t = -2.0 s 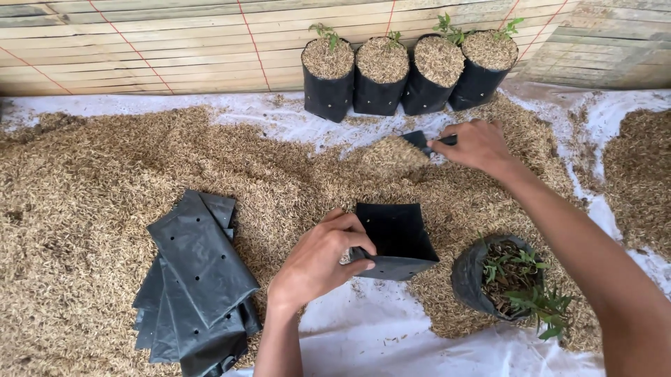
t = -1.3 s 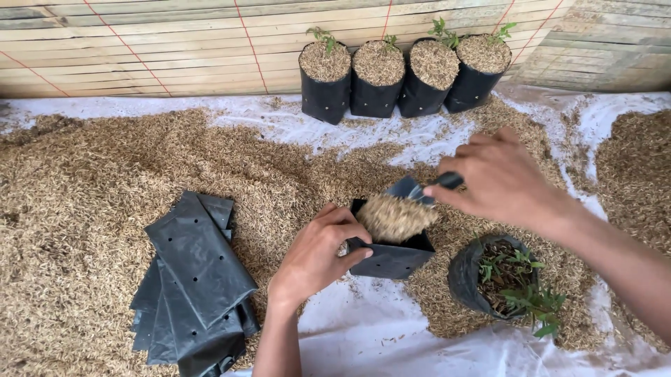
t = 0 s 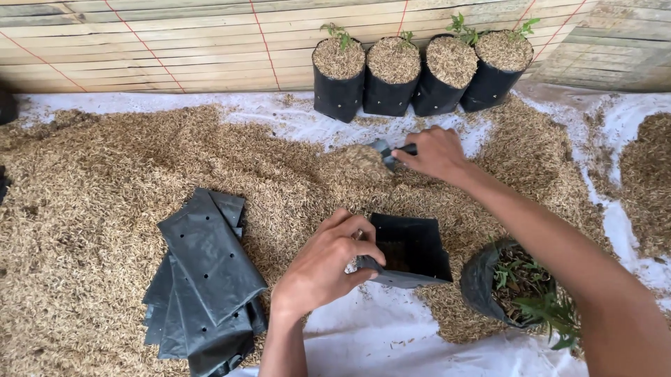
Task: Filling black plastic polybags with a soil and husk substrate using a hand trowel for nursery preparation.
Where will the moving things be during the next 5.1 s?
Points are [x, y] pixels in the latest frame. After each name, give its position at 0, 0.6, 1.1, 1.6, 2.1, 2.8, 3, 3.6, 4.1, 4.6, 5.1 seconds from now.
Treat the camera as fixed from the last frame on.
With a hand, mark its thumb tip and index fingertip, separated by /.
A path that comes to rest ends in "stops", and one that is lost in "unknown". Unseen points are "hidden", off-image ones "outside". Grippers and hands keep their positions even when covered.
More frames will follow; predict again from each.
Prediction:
black hand trowel: [384, 154] [459, 170] [464, 238] [426, 252] [420, 267] [402, 249] [404, 251] [420, 260] [402, 243] [425, 271] [405, 257]
open black polybag: [407, 251] [404, 255] [405, 256] [399, 260] [394, 254] [380, 259] [385, 262] [386, 257] [385, 265] stops
left hand: [376, 277]/[383, 263] [376, 272]/[378, 260] [374, 281]/[376, 269] [368, 286]/[373, 278] [388, 254]/[386, 246] [368, 235]/[377, 225] [369, 234]/[376, 223] [354, 234]/[369, 216] [369, 233]/[382, 219] [347, 228]/[351, 228] [365, 232]/[369, 234]
right hand: [395, 152]/[407, 149] [470, 171]/[481, 160] [482, 265]/[492, 235] [436, 275]/[436, 255] [433, 292]/[434, 270] [404, 267]/[420, 247] [407, 271]/[428, 250] [430, 275]/[452, 253] [405, 261]/[425, 241] [437, 281]/[456, 260] [405, 276]/[423, 256]

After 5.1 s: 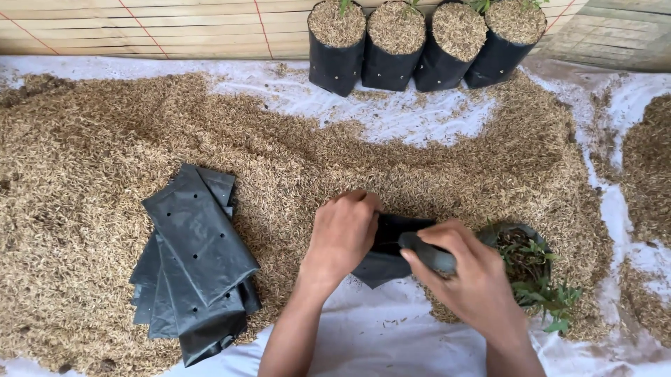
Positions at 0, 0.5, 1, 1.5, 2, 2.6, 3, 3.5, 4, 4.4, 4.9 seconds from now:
black hand trowel: [409, 242] [420, 238] [433, 228] [404, 227] [433, 223] [424, 214] [432, 222] [415, 219] [429, 234] [402, 222] [435, 234]
open black polybag: [387, 251] [389, 231] [391, 229] [381, 230] [389, 233] [388, 229] [391, 232] [383, 230] [390, 231] [376, 226] [385, 226]
left hand: [367, 214]/[371, 217] [348, 216]/[347, 211] [359, 201]/[363, 198] [356, 197]/[360, 195] [347, 216]/[355, 200] [371, 199]/[371, 194] [372, 197]/[371, 193] [338, 231]/[352, 194] [344, 220]/[362, 215] [350, 250]/[360, 239] [366, 264]/[371, 247]
right hand: [409, 261]/[428, 241] [425, 261]/[441, 238] [431, 246]/[451, 229] [410, 249]/[426, 228] [436, 227]/[456, 219] [422, 235]/[444, 223] [429, 238]/[453, 224] [419, 238]/[435, 224] [427, 246]/[445, 234] [409, 243]/[422, 228] [432, 241]/[447, 233]

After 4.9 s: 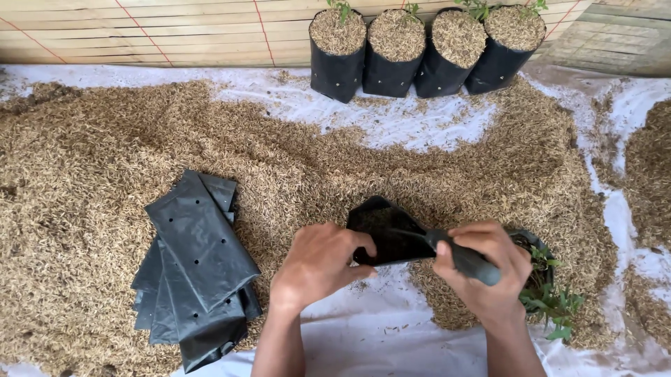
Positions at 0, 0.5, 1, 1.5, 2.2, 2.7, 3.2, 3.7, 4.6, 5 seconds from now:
black hand trowel: [435, 240] [516, 210] [511, 190] [462, 183] [448, 181] [471, 194] [463, 225] [497, 216] [437, 192] [441, 186]
open black polybag: [386, 231] [389, 228] [392, 233] [391, 244] [394, 246] [392, 247] [390, 252] [386, 240] stops
left hand: [366, 269]/[372, 252] [356, 268]/[362, 265] [365, 253]/[366, 252] [356, 250]/[359, 240] [355, 251]/[361, 245] [374, 227]/[383, 211] [364, 214]/[367, 194] [346, 229]/[346, 218] [354, 262]/[354, 269] [356, 259]/[358, 265]
right hand: [432, 247]/[447, 238] [572, 213]/[639, 239] [545, 186]/[578, 186] [492, 174]/[529, 172] [478, 175]/[513, 172] [515, 190]/[566, 192] [496, 222]/[560, 225] [525, 211]/[567, 205] [464, 195]/[488, 196] [479, 189]/[499, 186]

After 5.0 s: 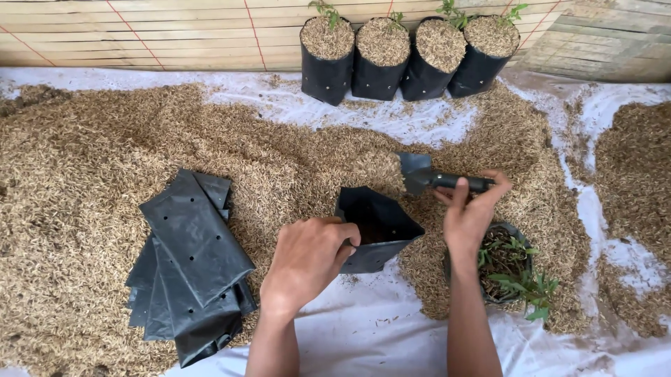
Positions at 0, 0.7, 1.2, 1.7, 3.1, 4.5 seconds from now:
black hand trowel: [428, 177] [451, 183] [417, 183] [413, 179] [392, 220] [414, 224]
open black polybag: [375, 230] [373, 227] [373, 230] [374, 229] [361, 235] [376, 240]
left hand: [349, 245]/[351, 250] [342, 243]/[344, 246] [334, 250]/[341, 251] [345, 246]/[348, 248] [347, 229]/[346, 223] [335, 217]/[348, 201]
right hand: [462, 179]/[481, 175] [507, 188]/[538, 190] [448, 184]/[472, 177] [446, 178]/[466, 181] [403, 230]/[433, 213] [421, 229]/[439, 217]

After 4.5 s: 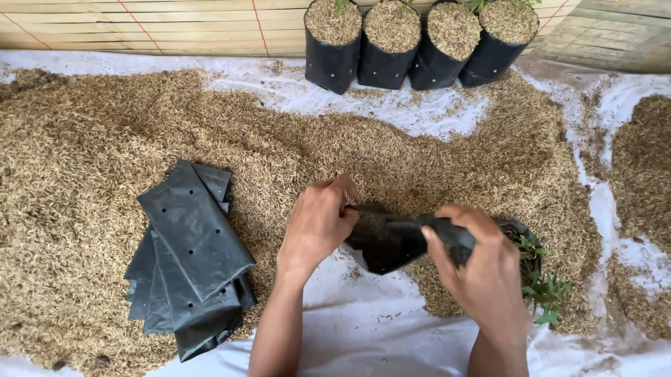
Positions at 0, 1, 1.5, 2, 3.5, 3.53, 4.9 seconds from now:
black hand trowel: [424, 226] [409, 217] [449, 221] [428, 217] [416, 226] [411, 225] [428, 217]
open black polybag: [383, 240] [381, 237] [393, 235] [393, 244] [390, 248] [390, 247] [400, 236]
left hand: [340, 215]/[353, 198] [364, 204]/[363, 203] [347, 224]/[356, 213] [362, 208]/[363, 211] [357, 221]/[361, 208] [358, 217]/[363, 209] [361, 208]/[367, 202]
right hand: [431, 231]/[451, 219] [413, 240]/[429, 240] [454, 228]/[488, 221] [432, 230]/[454, 225] [431, 240]/[462, 221] [424, 239]/[452, 217] [434, 231]/[454, 212]

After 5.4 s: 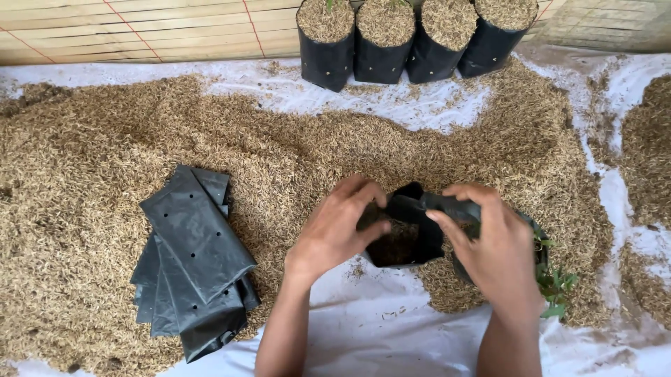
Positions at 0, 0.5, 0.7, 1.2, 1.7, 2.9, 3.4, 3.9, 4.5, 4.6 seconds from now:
black hand trowel: [432, 203] [554, 204] [494, 189] [400, 309] [394, 267] [442, 216] [520, 114] [451, 130] [465, 101] [459, 100]
open black polybag: [403, 228] [403, 238] [382, 236] [289, 202] [310, 202] [302, 198] [308, 200] [341, 210] [405, 248] [402, 252]
left hand: [382, 229]/[380, 212] [381, 240]/[380, 233] [360, 242]/[356, 236] [274, 212]/[270, 203] [298, 204]/[294, 198] [289, 201]/[283, 198] [296, 206]/[288, 198] [325, 217]/[325, 214] [380, 252]/[393, 237] [380, 254]/[393, 239]
right hand: [437, 212]/[464, 191] [612, 222]/[644, 228] [533, 229]/[533, 208] [428, 344]/[439, 330] [418, 296]/[412, 263] [456, 255]/[454, 244] [545, 128]/[543, 105] [473, 136]/[460, 127] [486, 97]/[490, 94] [480, 99]/[487, 99]

